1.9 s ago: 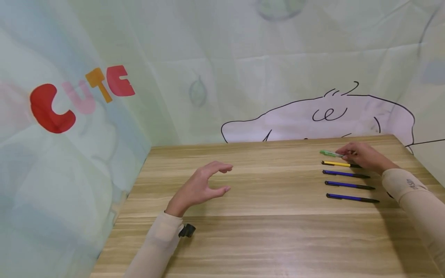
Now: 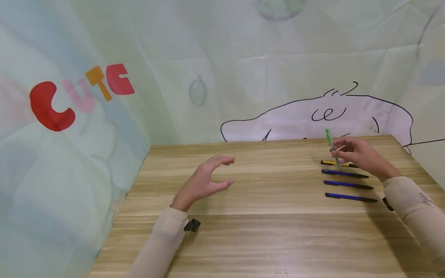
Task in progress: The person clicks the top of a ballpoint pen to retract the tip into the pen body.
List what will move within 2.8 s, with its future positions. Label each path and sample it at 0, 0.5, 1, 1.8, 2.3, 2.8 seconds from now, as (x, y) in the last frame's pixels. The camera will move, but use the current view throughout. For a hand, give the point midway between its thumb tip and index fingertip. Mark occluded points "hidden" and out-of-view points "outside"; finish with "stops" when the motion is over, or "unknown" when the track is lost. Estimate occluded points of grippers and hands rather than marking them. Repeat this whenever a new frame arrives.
green ballpoint pen: (334, 150) (323, 152) (316, 154) (311, 155) (307, 155) (301, 154)
left hand: (226, 170) (227, 166) (230, 163) (246, 154) (255, 151) (262, 149)
right hand: (321, 149) (311, 152) (304, 152) (299, 154) (295, 153) (291, 153)

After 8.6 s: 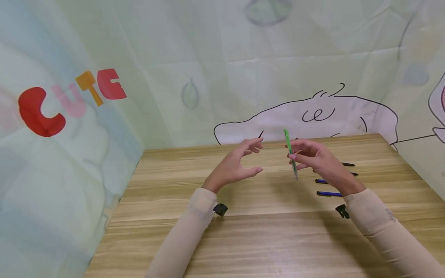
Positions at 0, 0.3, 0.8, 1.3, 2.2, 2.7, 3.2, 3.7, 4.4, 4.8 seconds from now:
green ballpoint pen: (291, 154) (297, 154) (308, 150) (316, 148) (327, 148) (329, 148) (331, 154) (331, 155) (325, 155) (325, 155)
left hand: (255, 154) (244, 158) (231, 162) (219, 165) (207, 169) stops
right hand: (280, 152) (285, 151) (295, 147) (304, 145) (313, 145) (314, 147) (317, 154) stops

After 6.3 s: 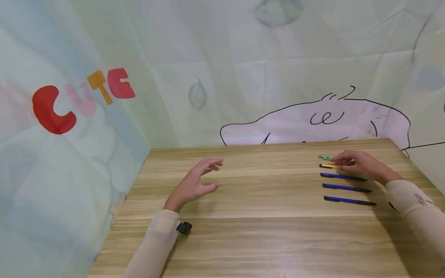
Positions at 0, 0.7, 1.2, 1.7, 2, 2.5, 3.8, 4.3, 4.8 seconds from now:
left hand: (214, 172) (214, 172) (215, 172) (216, 172) (216, 172) (216, 172) (223, 168) (227, 167) (230, 165)

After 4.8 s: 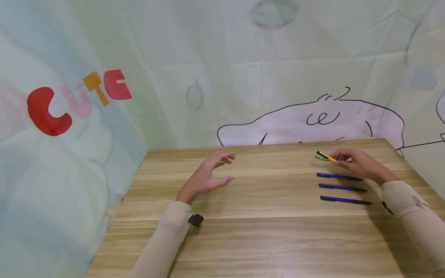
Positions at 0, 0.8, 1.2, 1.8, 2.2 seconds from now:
yellow and black ballpoint pen: (337, 162) (332, 160) (329, 158) (325, 156) (321, 153)
left hand: (226, 166) (233, 162) (238, 160) (246, 157) (250, 155)
right hand: (320, 160) (317, 157) (315, 155) (312, 152) (309, 151)

